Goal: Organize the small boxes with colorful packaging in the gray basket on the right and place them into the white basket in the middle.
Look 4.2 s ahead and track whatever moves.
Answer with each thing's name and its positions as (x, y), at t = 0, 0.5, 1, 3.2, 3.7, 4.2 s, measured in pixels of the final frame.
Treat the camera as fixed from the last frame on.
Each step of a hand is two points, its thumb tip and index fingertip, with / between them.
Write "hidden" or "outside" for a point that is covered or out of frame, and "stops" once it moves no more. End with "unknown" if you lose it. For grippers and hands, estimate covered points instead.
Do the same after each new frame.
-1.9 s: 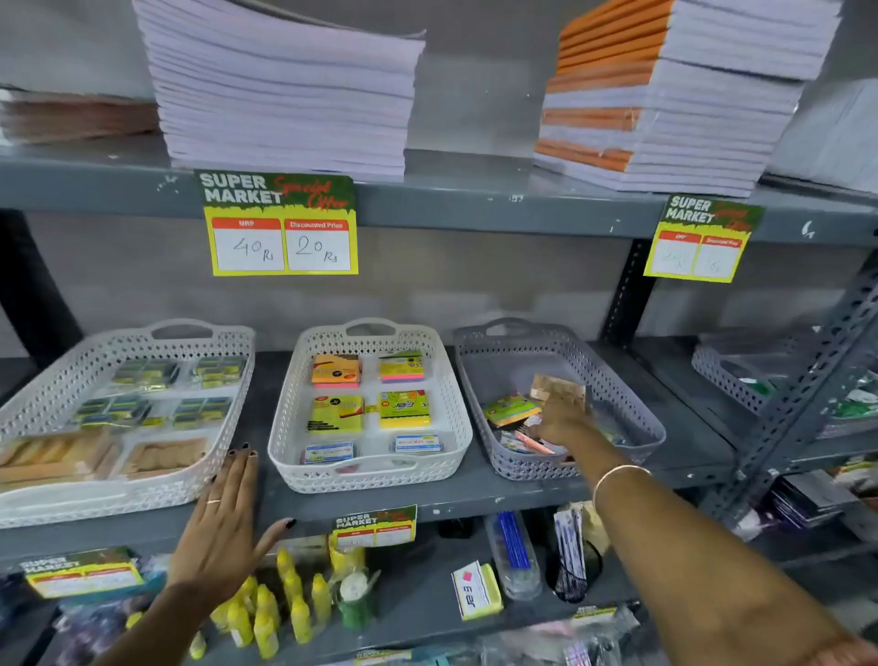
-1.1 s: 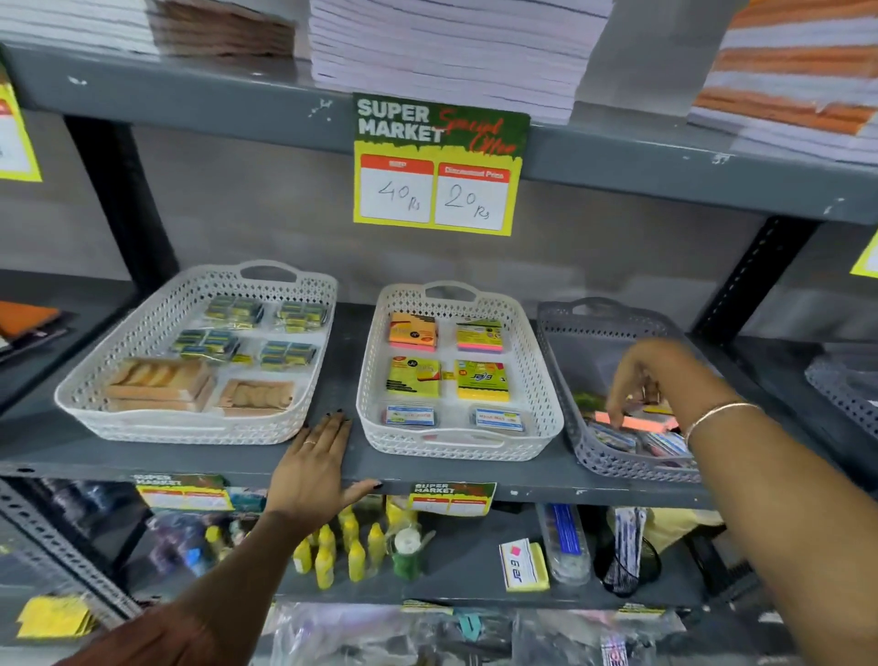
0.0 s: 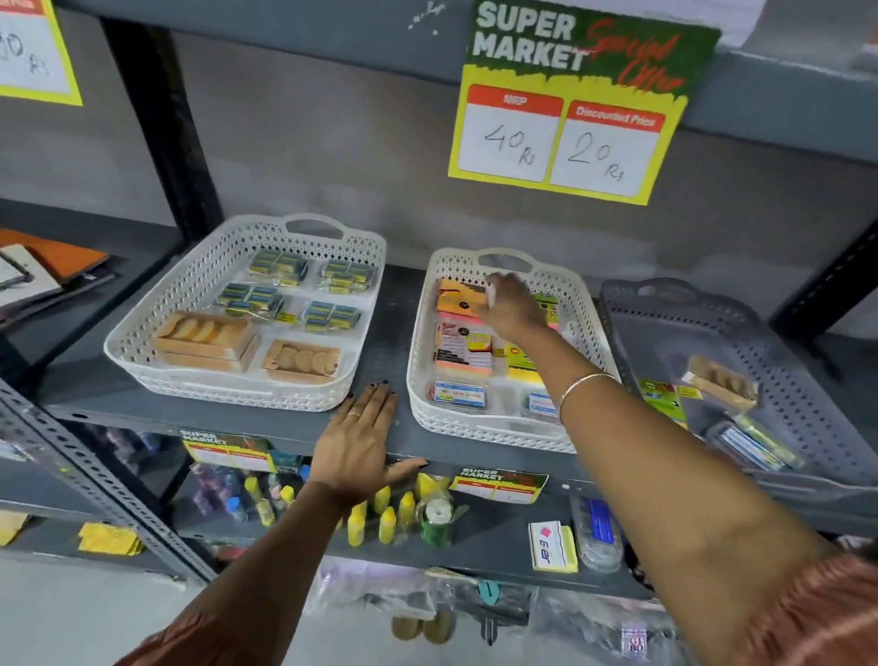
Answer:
clear pin box with blue-white label: (731, 445) (705, 445) (695, 405) (561, 399) stops
clear pin box with blue-white label: (753, 446) (753, 446) (753, 446) hidden (505, 323) (448, 376)
right hand: (492, 304)/(502, 278) (678, 433)/(673, 421) (684, 412)/(684, 406) unknown

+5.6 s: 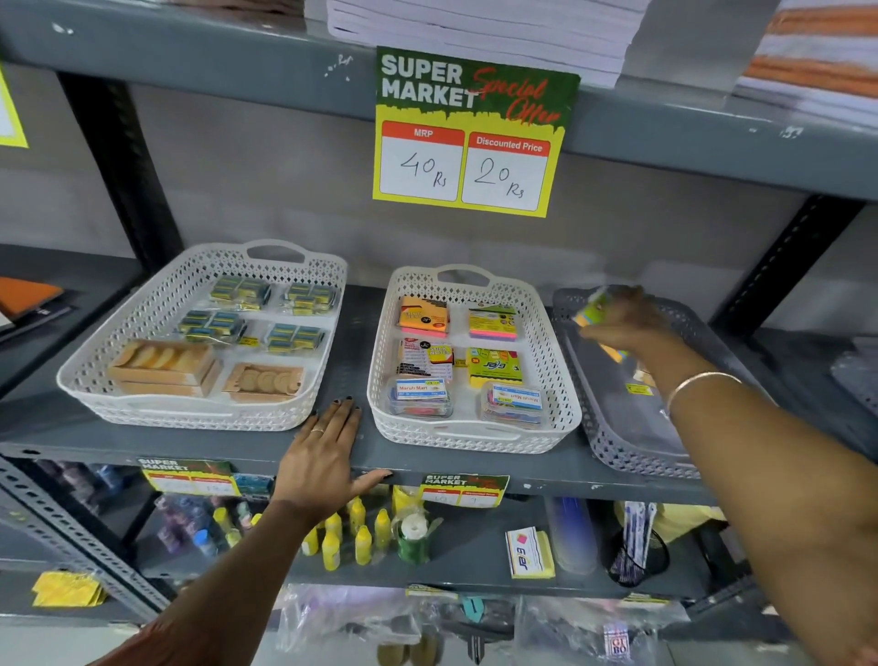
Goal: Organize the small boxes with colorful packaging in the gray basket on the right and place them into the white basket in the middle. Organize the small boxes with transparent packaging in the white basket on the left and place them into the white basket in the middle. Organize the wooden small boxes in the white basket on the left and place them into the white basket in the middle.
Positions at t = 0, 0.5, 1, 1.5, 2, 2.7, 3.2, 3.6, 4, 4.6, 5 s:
green sticky note pack: (598, 320) (490, 359) (499, 364) stops
clear pack of small green-blue boxes: (707, 427) (707, 427) (707, 427) (725, 424) (682, 430) (289, 278) (276, 326) (292, 332) stops
small wooden box: (645, 373) (645, 373) (645, 373) (645, 373) (645, 373) (645, 373) (645, 373) (645, 373) (645, 373) (642, 372) (549, 278)
left hand: (388, 456)/(343, 429) (388, 456)/(342, 429) (388, 457)/(342, 427) (390, 455)/(342, 424) (390, 456)/(345, 425) (233, 427)/(182, 370) (231, 430)/(186, 366) (276, 413)/(225, 346) (470, 426)/(428, 366) (473, 418)/(420, 374) (437, 413)/(388, 350)
right hand: (568, 333)/(595, 306) (489, 382)/(490, 344) (512, 352)/(520, 322) (666, 416)/(699, 411) (637, 404)/(681, 406) (284, 297)/(322, 274) (267, 346)/(290, 318) (324, 288)/(336, 262) (583, 315)/(590, 298) (650, 368)/(659, 354) (537, 279)/(555, 269)

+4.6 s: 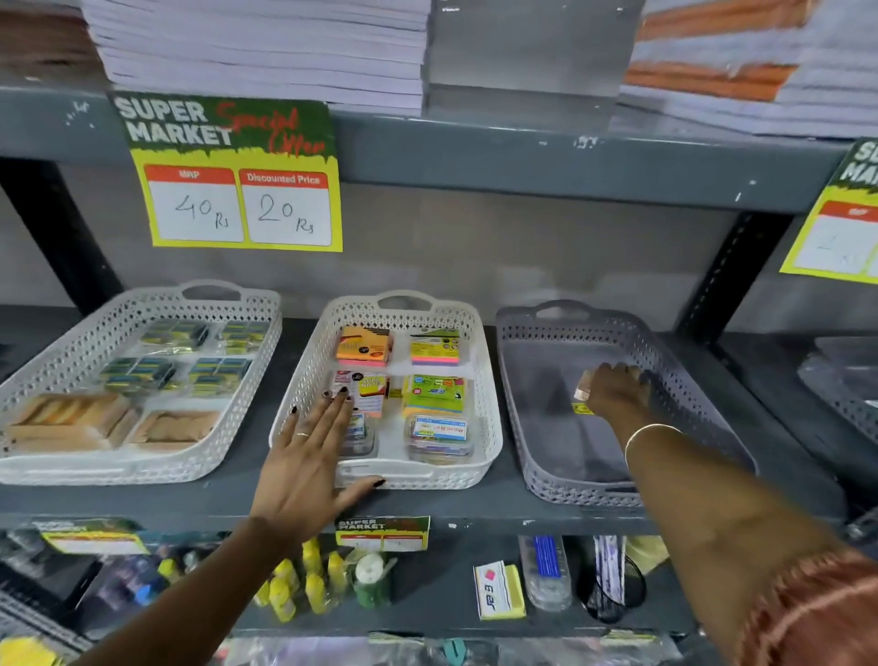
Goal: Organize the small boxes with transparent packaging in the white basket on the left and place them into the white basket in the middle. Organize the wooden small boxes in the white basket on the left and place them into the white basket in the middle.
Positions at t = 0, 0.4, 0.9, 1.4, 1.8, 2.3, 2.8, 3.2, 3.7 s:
clear pin box with blue-white label: (439, 434) (439, 434) (439, 434) (439, 434) (439, 434) (439, 434) (439, 434) (439, 434) (421, 433)
clear pack of small green-blue boxes: (217, 373) (217, 373) (217, 373) (217, 373) (217, 373) (199, 369) (192, 373) (197, 373) (205, 374)
small wooden box: (595, 389) (484, 299) (176, 394) (172, 418) (161, 419) (175, 421) stops
left hand: (379, 457)/(336, 410) (335, 454)/(291, 389) (109, 470)/(60, 420) (54, 428)/(35, 374) (87, 445)/(124, 385) (134, 385)/(146, 335) (144, 398)/(162, 357) (286, 375)/(290, 341) (343, 453)/(359, 413)
right hand: (596, 385)/(607, 369) (458, 302)/(481, 290) (130, 418)/(170, 379) (145, 445)/(169, 385) (154, 444)/(153, 394) (204, 397)/(223, 369) (200, 392)/(210, 358) (370, 344)/(380, 347) (419, 445)/(419, 428)

